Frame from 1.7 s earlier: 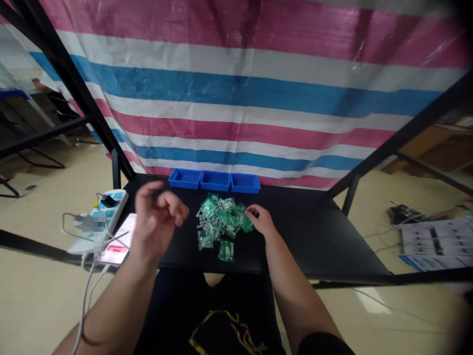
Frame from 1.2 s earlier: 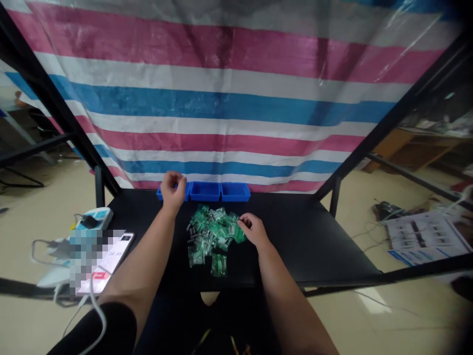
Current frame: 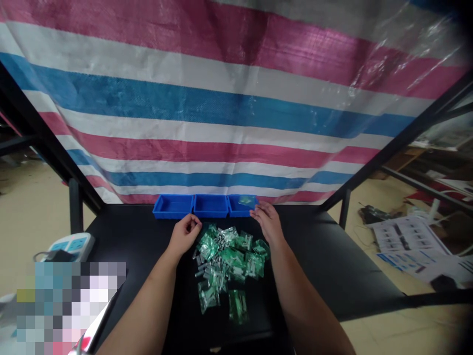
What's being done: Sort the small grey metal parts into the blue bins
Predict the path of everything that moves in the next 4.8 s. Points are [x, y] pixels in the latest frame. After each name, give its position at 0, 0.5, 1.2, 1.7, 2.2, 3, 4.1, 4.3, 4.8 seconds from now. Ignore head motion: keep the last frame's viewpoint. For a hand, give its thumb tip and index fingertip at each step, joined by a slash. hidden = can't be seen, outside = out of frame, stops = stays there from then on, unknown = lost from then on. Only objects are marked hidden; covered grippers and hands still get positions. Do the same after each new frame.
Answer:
green plastic packet: [246, 200] [237, 208] [237, 208] [237, 208] hidden hidden hidden hidden hidden
green plastic packet: [230, 236] [230, 235] [245, 207] [245, 207] hidden hidden hidden hidden hidden
green plastic packet: [208, 244] [210, 243] [212, 232] [225, 228] [242, 206] [242, 206] hidden hidden hidden
green plastic packet: hidden hidden hidden hidden [208, 232] [216, 225] [242, 205] stops
green plastic packet: hidden hidden hidden hidden hidden hidden [208, 234] [207, 232] [226, 233]
left hand: [201, 225]/[199, 225] [208, 240]/[209, 235] [209, 227]/[205, 227] [216, 231]/[215, 224] [211, 238]/[206, 226] [213, 229]/[219, 226] [205, 233]/[200, 232] [202, 233]/[200, 228] [221, 235]/[216, 225]
right hand: [257, 209]/[260, 206] [237, 232]/[236, 226] [244, 215]/[250, 210] [232, 228]/[237, 233] [244, 214]/[254, 206] [222, 231]/[218, 225] [245, 213]/[248, 213] [240, 217]/[240, 218] [231, 226]/[230, 228]

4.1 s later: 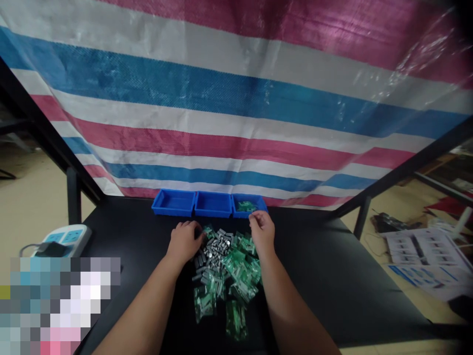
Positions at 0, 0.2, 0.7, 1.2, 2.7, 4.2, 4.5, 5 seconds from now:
green plastic packet: [208, 234] [207, 231] [227, 236] [247, 207] [247, 207] hidden hidden hidden
green plastic packet: hidden hidden hidden [247, 244] [238, 249] [246, 208] stops
left hand: [204, 233]/[200, 232] [202, 232]/[200, 227] [222, 239]/[217, 227] [218, 238]/[219, 235] [214, 241]/[217, 238] [216, 248]/[217, 244] stops
right hand: [250, 215]/[252, 215] [244, 219]/[244, 220] [233, 229]/[232, 231] [250, 216]/[255, 218] [233, 255]/[230, 247] [250, 212]/[255, 213] [250, 214]/[255, 213] [256, 237]/[256, 229]

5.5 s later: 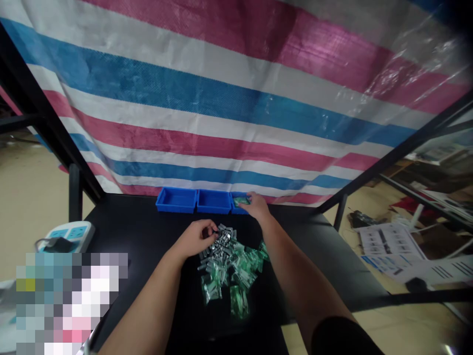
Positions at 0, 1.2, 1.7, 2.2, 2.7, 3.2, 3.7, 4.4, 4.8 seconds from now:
green plastic packet: [264, 250] [240, 202] [242, 203] hidden hidden hidden hidden hidden hidden
green plastic packet: [254, 258] [254, 258] [256, 254] [241, 202] [242, 202] [242, 202] hidden hidden hidden
green plastic packet: hidden [238, 251] [238, 251] [238, 251] [238, 251] [236, 249] [247, 227] [241, 202] [242, 202]
right hand: [241, 202]/[247, 196] [247, 201]/[249, 202] [258, 251]/[254, 246] [253, 203]/[249, 203] [244, 219]/[244, 215] [239, 248]/[237, 242] [250, 226]/[251, 221] [248, 209]/[247, 205] [245, 261]/[244, 252]

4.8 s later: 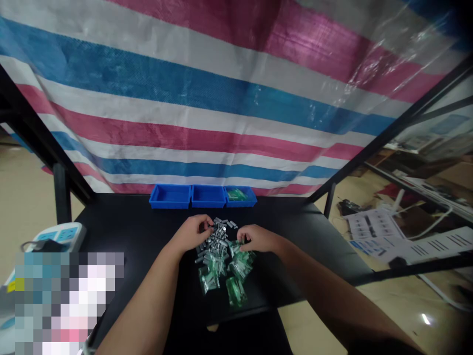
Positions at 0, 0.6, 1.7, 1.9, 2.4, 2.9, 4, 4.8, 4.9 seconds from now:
green plastic packet: [236, 290] [236, 290] [236, 290] [236, 290] [236, 290] [236, 290] [236, 290] [238, 195] [235, 195]
green plastic packet: [236, 248] [234, 195] hidden hidden hidden hidden hidden hidden hidden
green plastic packet: [248, 256] [248, 256] [243, 193] [237, 195] [237, 195] hidden hidden hidden hidden
green plastic packet: [240, 267] [240, 267] [240, 267] [240, 267] [236, 264] [248, 235] [237, 195] hidden hidden
right hand: [242, 251]/[240, 243] [243, 192]/[243, 194] [254, 192]/[252, 189] [248, 193]/[247, 195] [241, 266]/[234, 251] [251, 234]/[246, 226] [239, 222]/[239, 212] [252, 206]/[243, 199] [245, 193]/[238, 185]

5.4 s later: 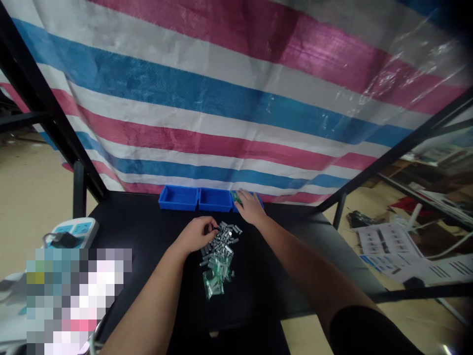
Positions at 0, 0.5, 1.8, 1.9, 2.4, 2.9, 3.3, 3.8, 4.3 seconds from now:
green plastic packet: [214, 285] [214, 285] [214, 284] [213, 285] [209, 283] [241, 220] [261, 200] [256, 199] hidden
green plastic packet: [221, 267] [221, 267] [245, 199] [242, 199] [245, 199] [251, 200] hidden hidden hidden
left hand: [216, 232]/[217, 229] [216, 232]/[217, 229] [211, 287]/[205, 267] [209, 288]/[204, 269] [206, 288]/[200, 285] [239, 221]/[234, 215] [256, 203]/[257, 203] [247, 201]/[245, 198] [206, 225]/[206, 219]
right hand: [236, 202]/[235, 192] [233, 205]/[234, 196] [251, 202]/[247, 199] [247, 202]/[242, 201] [246, 208]/[242, 201] [264, 206]/[263, 201] [264, 207]/[263, 203] [266, 206]/[266, 203] [243, 234]/[244, 230]

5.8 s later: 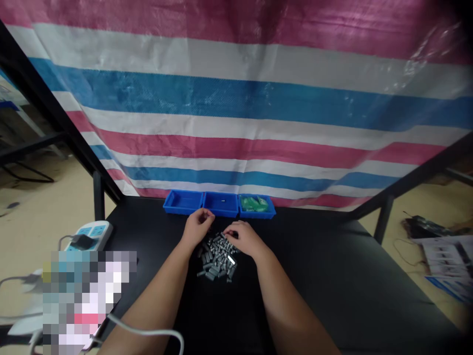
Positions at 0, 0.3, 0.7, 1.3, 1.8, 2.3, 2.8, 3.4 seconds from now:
small grey metal part: [211, 216] [213, 202] [215, 206] hidden hidden hidden hidden hidden
small grey metal part: hidden hidden [207, 230] [211, 203] [219, 201] stops
small grey metal part: hidden hidden [227, 233] [230, 228] [230, 223] [221, 207] hidden hidden
small grey metal part: hidden hidden hidden hidden hidden [209, 224] [213, 202] hidden
small grey metal part: hidden hidden hidden hidden hidden [234, 234] [234, 230] [231, 219]
left hand: [214, 215]/[213, 215] [215, 205]/[214, 201] [206, 233]/[210, 227] [210, 207]/[213, 204] [211, 228]/[213, 228] [209, 226]/[211, 225] [211, 208]/[214, 199] [216, 234]/[221, 232]
right hand: [227, 235]/[223, 234] [227, 235]/[226, 235] [230, 233]/[226, 235] [234, 230]/[229, 230] [232, 224]/[228, 222] [237, 233]/[231, 231] [238, 234]/[229, 231] [231, 219]/[230, 217]

